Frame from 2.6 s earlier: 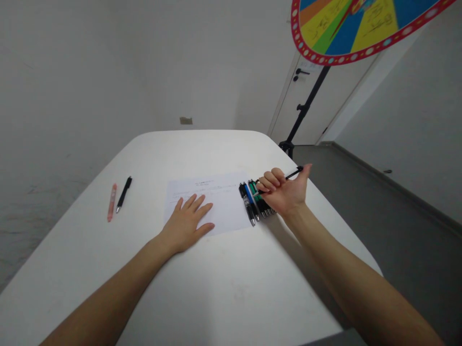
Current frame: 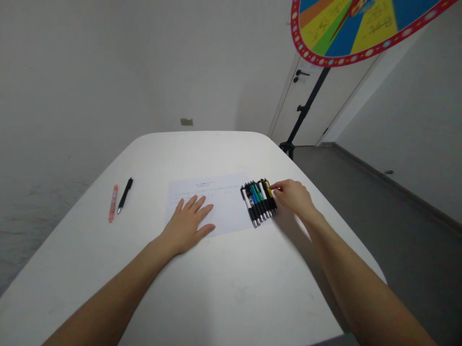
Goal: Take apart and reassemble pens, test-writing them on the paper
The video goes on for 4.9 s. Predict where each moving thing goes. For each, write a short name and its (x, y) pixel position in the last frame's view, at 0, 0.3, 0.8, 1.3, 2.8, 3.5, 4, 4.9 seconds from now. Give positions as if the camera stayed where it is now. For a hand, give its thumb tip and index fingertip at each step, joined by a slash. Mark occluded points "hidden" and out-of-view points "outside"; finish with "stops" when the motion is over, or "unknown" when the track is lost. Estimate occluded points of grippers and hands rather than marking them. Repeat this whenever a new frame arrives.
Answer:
black click pen: (251, 203) (251, 203) (251, 203) (251, 203) (251, 203) (248, 199) (248, 201) (242, 187)
right hand: (277, 190)/(271, 188) (275, 192)/(267, 190) (270, 192)/(262, 191) (267, 194)/(258, 191) (259, 196)/(249, 195) (251, 198)/(253, 201) (251, 198)/(253, 201) (234, 188)/(238, 188)

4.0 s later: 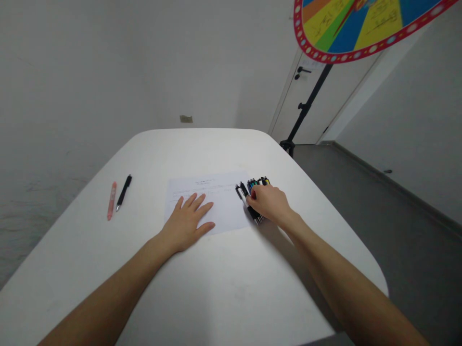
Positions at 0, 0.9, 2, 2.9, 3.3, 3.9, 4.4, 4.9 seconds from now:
black click pen: (248, 199) (242, 185) (251, 183) (252, 186) (279, 173) (261, 185) (260, 198) (255, 199)
right hand: (251, 197)/(253, 199) (234, 186)/(238, 186) (240, 177)/(239, 184) (242, 184)/(244, 188) (295, 152)/(277, 178) (255, 182)/(255, 180) (250, 189)/(251, 186) (251, 187)/(252, 188)

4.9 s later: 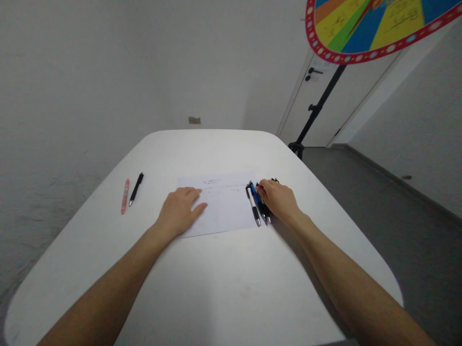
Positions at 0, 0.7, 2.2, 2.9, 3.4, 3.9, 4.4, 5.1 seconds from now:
black pen with removable parts: (136, 189) (146, 182) (245, 198) (244, 199) (244, 198) (245, 198) (248, 195) (248, 196)
silver pen tip cone: (131, 204) hidden hidden (218, 202) (217, 202) (219, 201) (217, 200) hidden
left hand: (203, 202)/(200, 191) (144, 187)/(136, 188) (218, 199)/(213, 221) (220, 201)/(219, 206) (221, 205)/(219, 200) (219, 201)/(220, 206) (218, 204)/(217, 201) (203, 204)/(204, 195)
right hand: (259, 187)/(260, 189) (246, 207)/(249, 209) (236, 197)/(237, 200) (236, 195)/(237, 201) (237, 194)/(238, 200) (238, 193)/(238, 199) (243, 190)/(246, 193) (240, 193)/(244, 195)

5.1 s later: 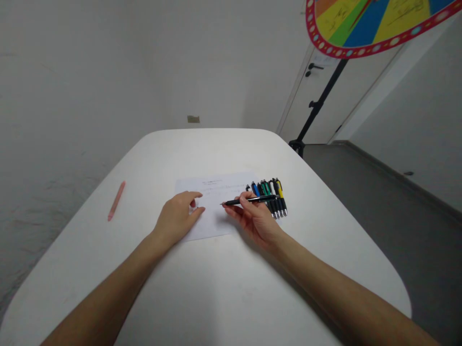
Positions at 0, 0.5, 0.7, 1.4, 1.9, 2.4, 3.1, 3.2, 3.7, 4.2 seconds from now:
black pen with removable parts: (248, 200) (250, 200) (252, 198) (258, 195) (260, 195) (260, 196) (256, 198) (258, 197) (279, 189) (269, 190)
left hand: (202, 207)/(203, 198) (217, 209)/(218, 212) (213, 208)/(214, 212) (204, 212)/(200, 217) (203, 209)/(190, 204) (204, 210)/(201, 209) (217, 211)/(222, 214) (211, 211)/(217, 213) (222, 220)/(224, 222) (218, 220)/(217, 222)
right hand: (240, 197)/(244, 199) (235, 204)/(242, 199) (237, 200)/(245, 197) (241, 195)/(251, 194) (244, 197)/(252, 195) (243, 197)/(252, 195) (237, 203)/(243, 199) (240, 200)/(247, 197) (257, 187)/(265, 187) (250, 192)/(257, 190)

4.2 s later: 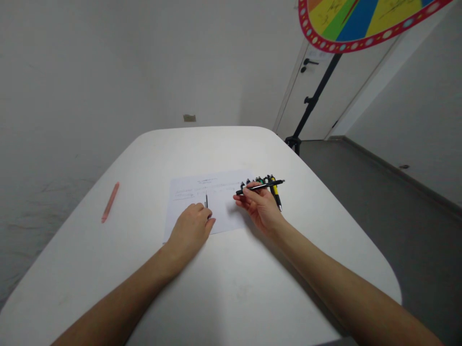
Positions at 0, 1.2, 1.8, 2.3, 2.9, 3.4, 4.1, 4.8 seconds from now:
black pen with removable parts: (261, 186) (254, 187) (228, 194) (218, 188) (226, 179) (224, 204) stops
left hand: (212, 218)/(211, 220) (212, 209)/(212, 208) (199, 204)/(199, 202) (195, 203)/(194, 202) (193, 202)/(192, 201) (191, 202)/(189, 201) (188, 201)/(187, 200) (185, 198)/(184, 198)
right hand: (242, 189)/(250, 186) (244, 184)/(249, 185) (222, 201)/(219, 194) (213, 197)/(209, 188) (221, 187)/(220, 171) (224, 206)/(221, 194) (238, 192)/(238, 186) (239, 197)/(238, 191)

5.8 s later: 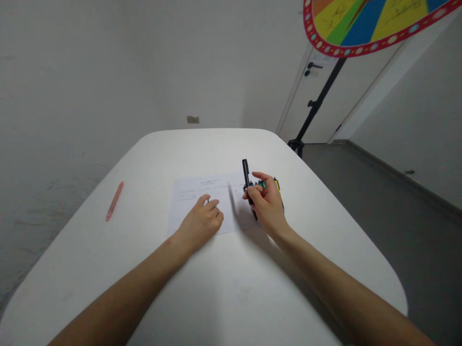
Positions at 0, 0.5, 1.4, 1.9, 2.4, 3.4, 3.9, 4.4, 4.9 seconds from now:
black pen with removable parts: (248, 182) (251, 195) (248, 198) (246, 200) (245, 197) (244, 203) (247, 195) (248, 194) (254, 191)
thin pen ink refill: (209, 202) (209, 202) (209, 202) (209, 202) (209, 202) (209, 202) (209, 202) (215, 204) (218, 201)
black rubber pen grip: (210, 208) (210, 208) (210, 208) (215, 210) (212, 200) (224, 204) (229, 195) (229, 194) (236, 189)
left hand: (220, 216)/(218, 221) (220, 209)/(227, 210) (216, 205)/(214, 199) (219, 213)/(218, 209) (212, 201)/(216, 199) (219, 205)/(223, 205) (213, 208)/(206, 201) (213, 208)/(213, 209) (204, 206)/(209, 205)
right hand: (249, 186)/(251, 176) (243, 195)/(247, 192) (239, 196)/(244, 195) (243, 198)/(248, 195) (244, 196)/(250, 192) (230, 206)/(234, 202) (244, 192)/(250, 191) (244, 193)/(250, 191) (249, 188)/(255, 187)

